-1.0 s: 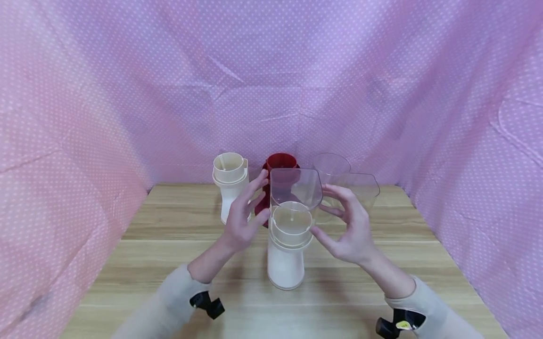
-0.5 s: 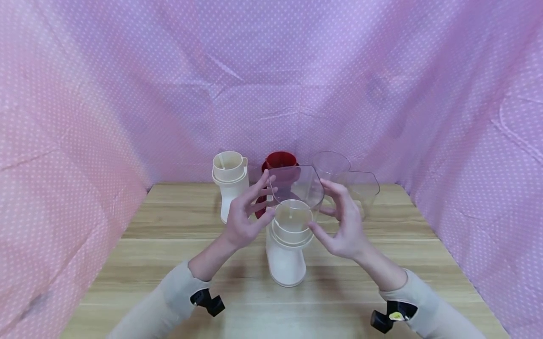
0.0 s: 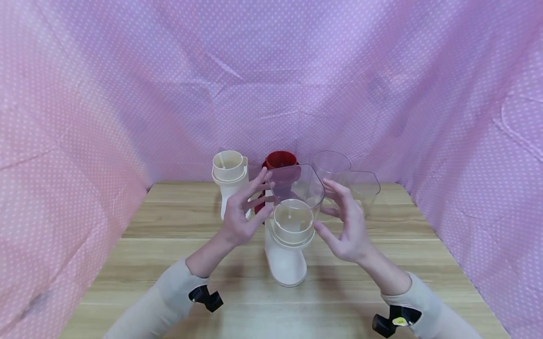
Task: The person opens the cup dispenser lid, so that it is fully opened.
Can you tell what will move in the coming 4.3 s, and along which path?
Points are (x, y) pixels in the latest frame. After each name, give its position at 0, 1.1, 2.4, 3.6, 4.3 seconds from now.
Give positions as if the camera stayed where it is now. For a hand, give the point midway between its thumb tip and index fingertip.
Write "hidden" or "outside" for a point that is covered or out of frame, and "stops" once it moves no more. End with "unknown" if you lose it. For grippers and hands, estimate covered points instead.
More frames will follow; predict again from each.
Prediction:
cream cup dispenser base: (288, 245) (287, 242) (295, 245) (292, 239) (281, 230)
left hand: (266, 189) (268, 189) (280, 197) (278, 200) (269, 192)
right hand: (319, 202) (320, 202) (321, 202) (315, 196) (306, 189)

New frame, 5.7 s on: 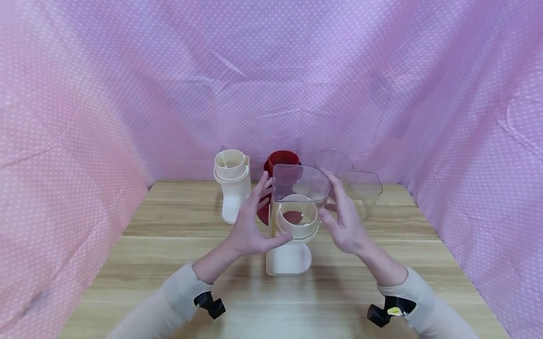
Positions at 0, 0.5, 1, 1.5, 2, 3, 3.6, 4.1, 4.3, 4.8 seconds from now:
right hand: (319, 187) (287, 178) (279, 192) (278, 191) (283, 187) (288, 191) (286, 186) (287, 189) (292, 186) (300, 194)

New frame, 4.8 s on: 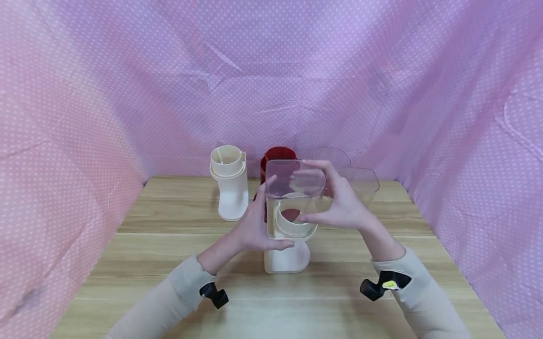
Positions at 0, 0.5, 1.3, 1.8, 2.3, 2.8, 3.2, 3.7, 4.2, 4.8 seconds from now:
clear plastic dispenser lid: (294, 192) (295, 191) (297, 191) (300, 186) (331, 163) (391, 170) (414, 171) (399, 184) (392, 193) (391, 193)
right hand: (300, 192) (301, 191) (284, 183) (286, 192) (330, 150) (396, 148) (418, 146) (406, 161) (395, 173) (397, 173)

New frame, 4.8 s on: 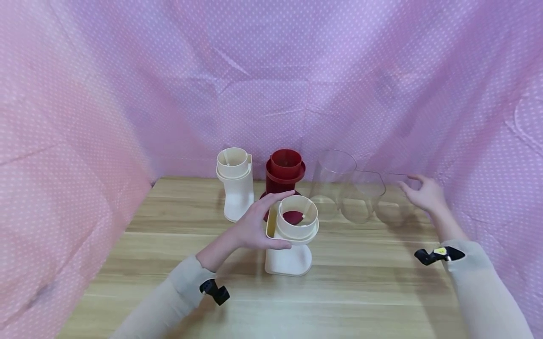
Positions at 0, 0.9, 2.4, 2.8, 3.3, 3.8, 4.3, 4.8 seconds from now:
cream cup dispenser base: (291, 237) (287, 235) (272, 230) (270, 228) (267, 231) (274, 238) (277, 244) (265, 246)
left hand: (291, 220) (295, 212) (276, 205) (278, 204) (271, 207) (278, 212) (281, 218) (267, 216)

